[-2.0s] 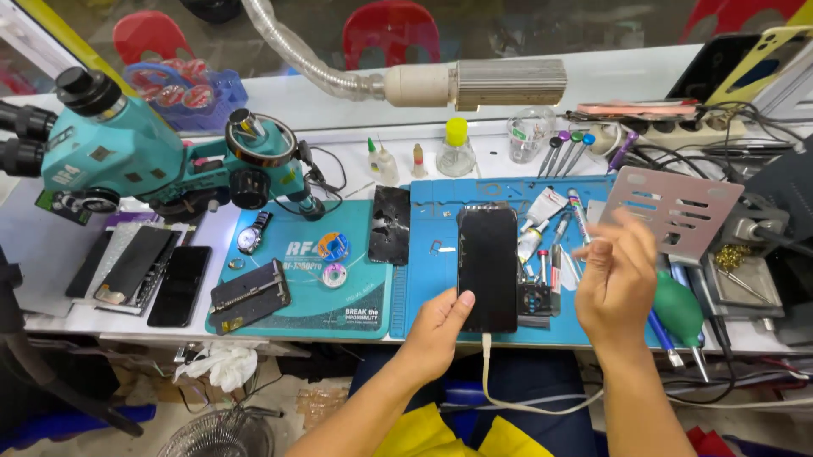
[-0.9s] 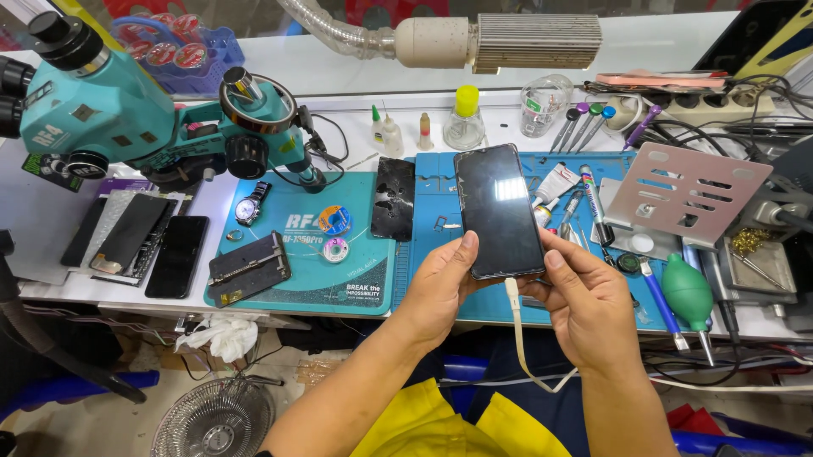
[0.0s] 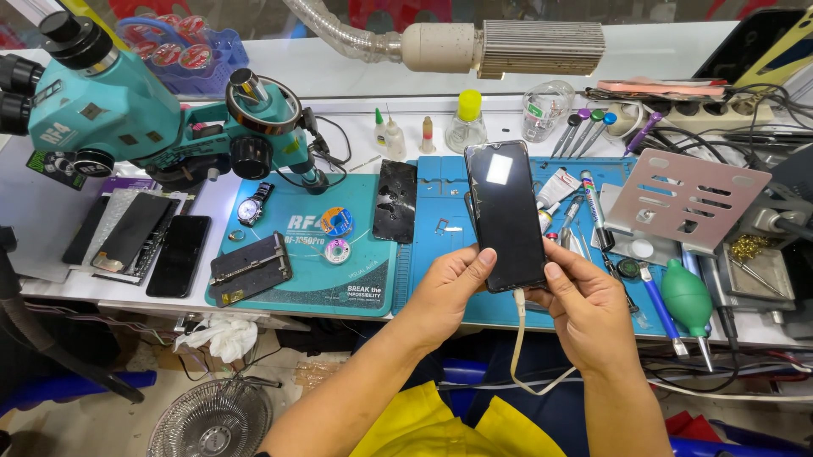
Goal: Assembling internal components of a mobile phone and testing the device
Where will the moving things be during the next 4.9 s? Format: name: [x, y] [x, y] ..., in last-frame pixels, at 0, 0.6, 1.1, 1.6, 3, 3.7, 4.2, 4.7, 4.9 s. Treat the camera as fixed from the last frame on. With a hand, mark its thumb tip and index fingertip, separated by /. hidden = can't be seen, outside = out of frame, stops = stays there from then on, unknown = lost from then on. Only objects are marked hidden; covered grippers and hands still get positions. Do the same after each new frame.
black smartphone with open back: [506, 216] [509, 221] [505, 223] [503, 224] [467, 260] [491, 283] [481, 273] [490, 283] [491, 285]
white charging cable: [513, 373] [515, 379] [520, 381] [524, 382] [480, 400] [472, 408] [466, 398] stops
left hand: [489, 252]/[510, 269] [491, 263]/[511, 269] [491, 260]/[493, 288] [490, 261]/[485, 290] [428, 239]/[507, 244] [449, 245]/[529, 275] [440, 247]/[515, 267] [461, 264]/[521, 299] [464, 266]/[522, 316]
right hand: [553, 266]/[543, 238] [552, 271]/[544, 245] [548, 275]/[542, 247] [546, 276]/[539, 247] [524, 284]/[527, 264] [512, 262]/[507, 270] [514, 271]/[529, 264] [519, 268]/[537, 271] [518, 269]/[534, 275]

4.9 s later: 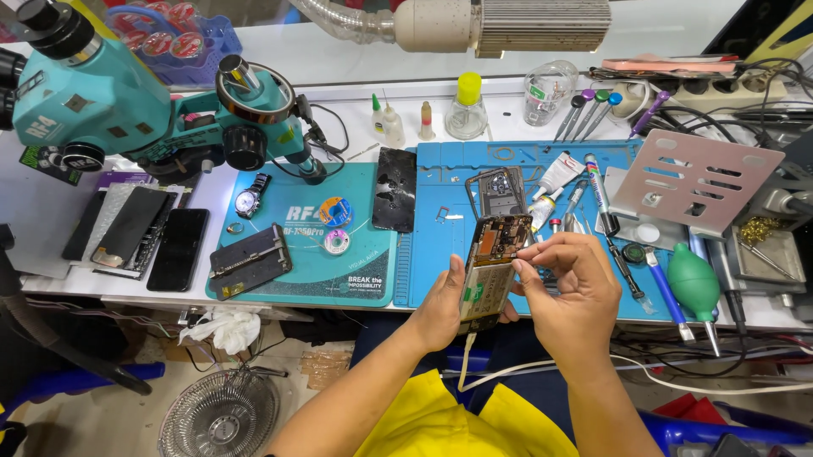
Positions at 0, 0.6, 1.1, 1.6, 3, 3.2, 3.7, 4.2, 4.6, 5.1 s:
black smartphone with open back: [490, 273] [492, 269] [495, 267] [481, 270] [437, 235] [441, 233] [444, 225] [438, 226] stops
white charging cable: [461, 388] [455, 398] [460, 361] [457, 396] [504, 384] [484, 298] [484, 381] [474, 383] stops
left hand: [462, 255]/[523, 304] [459, 252]/[518, 285] [463, 246]/[509, 303] [438, 246]/[515, 264] [397, 236]/[460, 207] [398, 234]/[468, 206] [403, 218]/[479, 208] [396, 214]/[466, 207] [419, 218]/[467, 206] [419, 220]/[466, 204]
right hand: [518, 256]/[535, 262] [516, 252]/[525, 248] [518, 251]/[525, 251] [506, 261]/[497, 236] [479, 304]/[481, 302] [481, 307]/[483, 300] [459, 300]/[462, 302] [445, 293]/[448, 296] stops

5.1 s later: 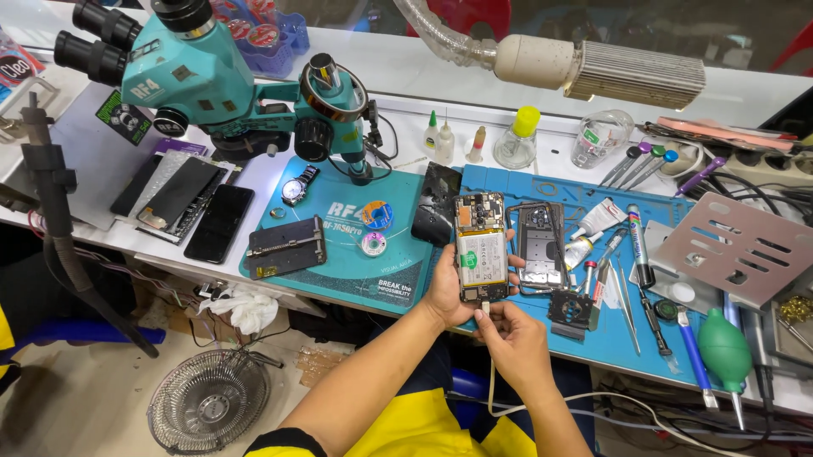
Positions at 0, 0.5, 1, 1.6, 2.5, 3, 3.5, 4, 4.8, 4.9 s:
black smartphone with open back: [481, 246] [484, 251] [482, 251] [481, 251] [521, 236] [526, 239] [548, 263] [531, 276] [549, 269] [542, 275]
white charging cable: [492, 410] [491, 395] [491, 407] [489, 402] [527, 415] [517, 404] [518, 416] [519, 429] stops
left hand: [465, 239]/[514, 233] [464, 241]/[516, 237] [465, 241]/[515, 235] [465, 240]/[514, 237] [506, 258]/[494, 235] [511, 260]/[501, 236] [529, 281]/[518, 243] [567, 250]/[523, 228] [543, 270]/[517, 183] [539, 251]/[521, 207]
right hand: [477, 314]/[479, 318] [479, 316]/[480, 318] [478, 315]/[479, 319] [477, 315]/[478, 321] [529, 310]/[507, 310] [527, 312]/[505, 315] [554, 316]/[542, 316] [543, 327]/[536, 323] [559, 325]/[546, 321] [554, 329]/[544, 324]

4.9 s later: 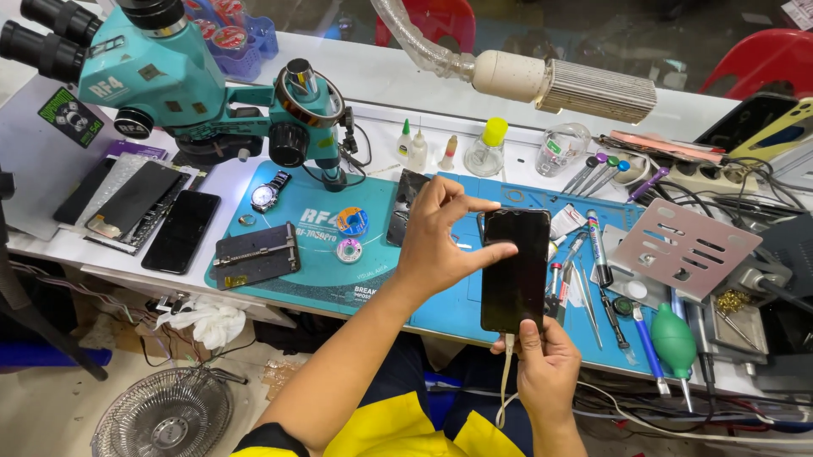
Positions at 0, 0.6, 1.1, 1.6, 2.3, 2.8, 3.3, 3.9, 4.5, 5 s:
black smartphone with open back: [514, 272] [498, 273] [519, 257] [459, 240] [461, 252] [466, 270] [466, 269] [470, 275] stops
white charging cable: [500, 423] [504, 428] [508, 413] [483, 316] [469, 400] [441, 385] [437, 387] [431, 384] stops
left hand: [513, 248]/[496, 206] [490, 209]/[482, 220] [444, 254]/[482, 226] [460, 243]/[485, 223] [439, 241]/[482, 234] [444, 256]/[485, 261] [447, 257]/[485, 267] [449, 261]/[485, 277] stops
right hand: [526, 323]/[516, 319] [516, 325]/[506, 328] [516, 312]/[521, 304] [486, 325]/[478, 319] [523, 316]/[546, 290] [485, 263]/[493, 255] [484, 266]/[492, 259] [492, 269]/[501, 260] stops

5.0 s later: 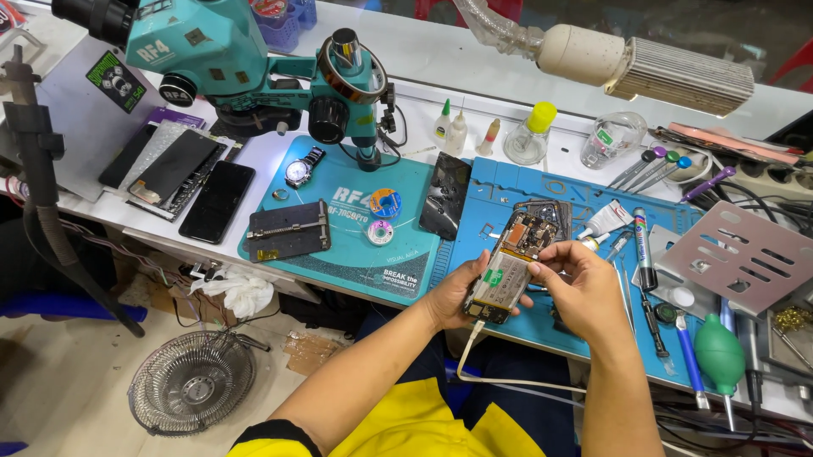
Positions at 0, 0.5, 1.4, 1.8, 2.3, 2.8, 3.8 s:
black smartphone with open back: [508, 268] [500, 258] [505, 269] [506, 266] [493, 248] [536, 261] [523, 247]
white charging cable: [460, 374] [461, 373] [456, 365] [456, 368] [492, 395] [511, 411] [520, 406]
left hand: [491, 250]/[526, 271] [477, 236]/[520, 255] [480, 244]/[526, 268] [480, 245]/[526, 264] [472, 246]/[521, 246] [524, 275]/[510, 237] [515, 265]/[504, 235]
right hand: [535, 265]/[543, 256] [522, 269]/[550, 249] [526, 266]/[525, 262] [525, 261]/[529, 249] [489, 338]/[523, 299] [540, 312]/[530, 302] [522, 315]/[512, 322]

